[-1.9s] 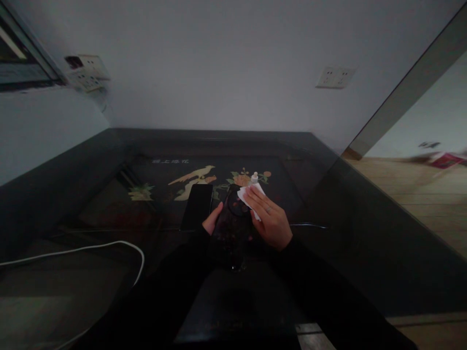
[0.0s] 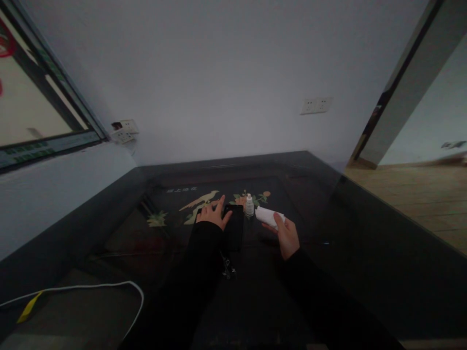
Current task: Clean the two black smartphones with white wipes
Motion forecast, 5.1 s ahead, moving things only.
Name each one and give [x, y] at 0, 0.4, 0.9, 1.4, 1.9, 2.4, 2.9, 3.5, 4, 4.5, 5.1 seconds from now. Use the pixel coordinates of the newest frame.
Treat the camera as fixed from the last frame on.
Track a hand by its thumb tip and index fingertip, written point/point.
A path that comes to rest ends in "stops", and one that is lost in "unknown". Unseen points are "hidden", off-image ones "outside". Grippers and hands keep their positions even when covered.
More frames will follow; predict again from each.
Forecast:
dark blue smartphone: [203, 227] [206, 224] [212, 225] [231, 235] [230, 237] [230, 240] [225, 233] [237, 243] stops
white wipe: [269, 217] [265, 219] [248, 231] [253, 233] [271, 209] [241, 226] [256, 233] [227, 261] [225, 262] [222, 275] [234, 240]
left hand: [229, 213]/[221, 198] [215, 231]/[198, 210] [220, 228]/[200, 207] [221, 223]/[230, 218] [216, 229]/[222, 220] [215, 230]/[224, 221] [210, 223]/[218, 217] [218, 233]/[232, 231] [218, 232]/[235, 230] [216, 232]/[234, 229] [217, 230]/[234, 226]
right hand: [274, 212]/[268, 214] [269, 215]/[263, 217] [252, 225]/[244, 227] [253, 225]/[245, 229] [275, 205]/[269, 204] [250, 237]/[235, 226] [262, 232]/[248, 229] [235, 271]/[219, 258] [235, 280]/[218, 260] [232, 291]/[214, 271] [241, 262]/[225, 245]

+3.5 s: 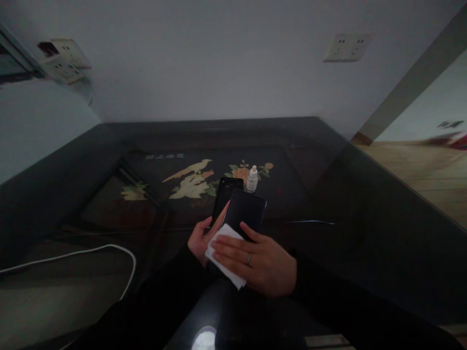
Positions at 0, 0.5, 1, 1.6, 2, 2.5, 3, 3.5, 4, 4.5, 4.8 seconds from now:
dark blue smartphone: [238, 227] [239, 228] [239, 231] [238, 234] [235, 232] [230, 234] [228, 240] [225, 243] [229, 235] stops
white wipe: [227, 254] [225, 255] [221, 273] [238, 229] [234, 238] [253, 210] [251, 216] [251, 221] [241, 242] [248, 237] [250, 228]
left hand: [214, 216]/[231, 210] [214, 215]/[235, 210] [212, 216]/[235, 211] [213, 214]/[235, 208] [212, 215]/[235, 205] [210, 212]/[232, 209] [213, 219]/[234, 208] [210, 218]/[233, 206] [209, 216]/[230, 203] [213, 220]/[231, 200] [215, 222]/[232, 199]
right hand: [238, 267]/[217, 251] [238, 278]/[216, 254] [235, 293]/[211, 268] [246, 256]/[226, 235] [246, 264]/[226, 242] [255, 241]/[238, 219] [255, 248]/[235, 229] [257, 253]/[236, 232] [256, 273]/[231, 249] [260, 274]/[236, 244] [263, 257]/[240, 232]

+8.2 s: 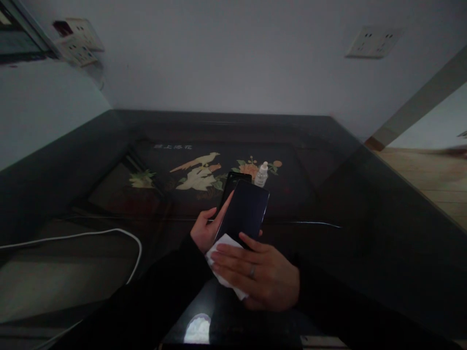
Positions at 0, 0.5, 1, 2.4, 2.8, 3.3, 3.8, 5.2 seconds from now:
dark blue smartphone: [242, 225] [239, 219] [235, 220] [231, 218] [229, 218] [231, 222] stops
white wipe: [228, 262] [234, 250] [241, 259] [226, 250] [246, 228] [241, 239] [228, 275] [249, 258]
left hand: [221, 206]/[239, 195] [223, 201]/[238, 196] [213, 205]/[234, 193] [212, 204]/[227, 193] [213, 203]/[228, 193] [219, 204]/[237, 199] [218, 206]/[238, 205] [211, 206]/[240, 198]
right hand: [243, 285]/[222, 256] [249, 276]/[229, 249] [258, 306]/[230, 264] [240, 290]/[219, 253] [258, 267]/[237, 233] [253, 284]/[229, 246] [256, 311]/[221, 271] [252, 266]/[235, 271]

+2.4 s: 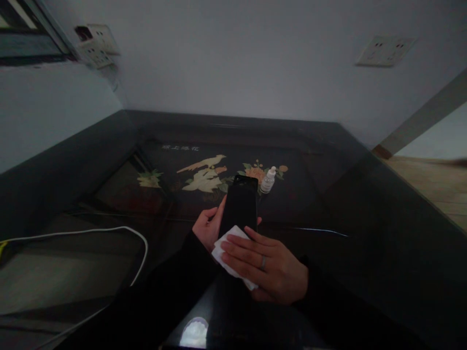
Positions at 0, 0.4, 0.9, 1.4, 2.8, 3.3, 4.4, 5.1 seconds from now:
dark blue smartphone: [239, 222] [237, 222] [238, 226] [238, 227] [239, 226] [246, 226] [250, 228] [259, 239]
white wipe: [234, 255] [255, 233] [251, 244] [239, 280] [258, 264] [242, 270] [235, 268] [249, 253]
left hand: [220, 208]/[235, 197] [221, 206]/[236, 196] [227, 207]/[244, 203] [226, 210]/[246, 209] [220, 209]/[248, 203] [221, 207]/[248, 199] [225, 214]/[238, 198] [234, 219]/[255, 208]
right hand: [249, 296]/[228, 258] [267, 274]/[246, 238] [264, 291]/[239, 250] [268, 319]/[232, 276] [261, 272]/[244, 276] [256, 285]/[230, 274] [259, 316]/[226, 271] [257, 296]/[235, 253]

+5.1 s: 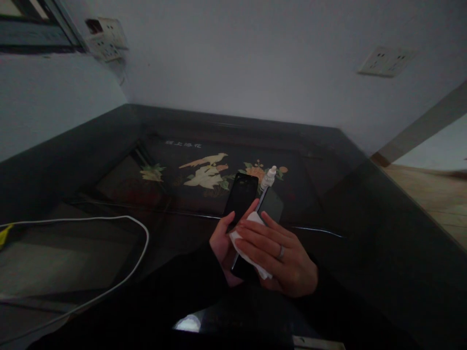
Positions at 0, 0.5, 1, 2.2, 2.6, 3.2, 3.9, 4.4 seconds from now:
dark blue smartphone: [259, 232] [261, 234] [259, 233] [262, 241] [269, 241] [268, 248] [246, 222] hidden
white wipe: [250, 242] [240, 265] [250, 246] [268, 219] [289, 209] [293, 202] [305, 195] [260, 219]
left hand: [236, 212]/[257, 203] [237, 214]/[260, 207] [234, 209]/[260, 206] [275, 284]/[265, 220] [274, 293]/[264, 213] [261, 263]/[263, 209] [246, 220]/[235, 193] unknown
right hand: [257, 280]/[237, 242] [255, 312]/[230, 263] [255, 289]/[235, 249] [271, 242]/[257, 217] [300, 216]/[278, 200] [301, 205]/[277, 197] [314, 195]/[293, 194] [268, 241]/[254, 212]

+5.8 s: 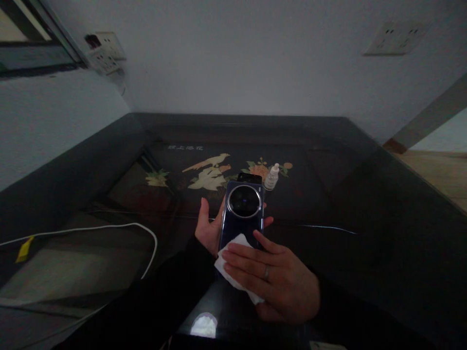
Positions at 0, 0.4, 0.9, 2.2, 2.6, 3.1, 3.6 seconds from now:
dark blue smartphone: [242, 229] [239, 226] [238, 225] [237, 222] [239, 223] [241, 225] [228, 218]
white wipe: [237, 265] [247, 238] [229, 253] [245, 260] [229, 275] [228, 258] [263, 265]
left hand: [204, 197]/[246, 191] [210, 196]/[247, 192] [206, 196]/[242, 193] [198, 196]/[245, 189] [204, 195]/[247, 188] [211, 194]/[254, 196] [196, 192]/[240, 185]
right hand: [248, 304]/[226, 267] [255, 260]/[235, 236] [240, 281]/[218, 252] [255, 304]/[233, 264] [237, 321]/[216, 282] [232, 293]/[211, 262] [277, 308]/[249, 269]

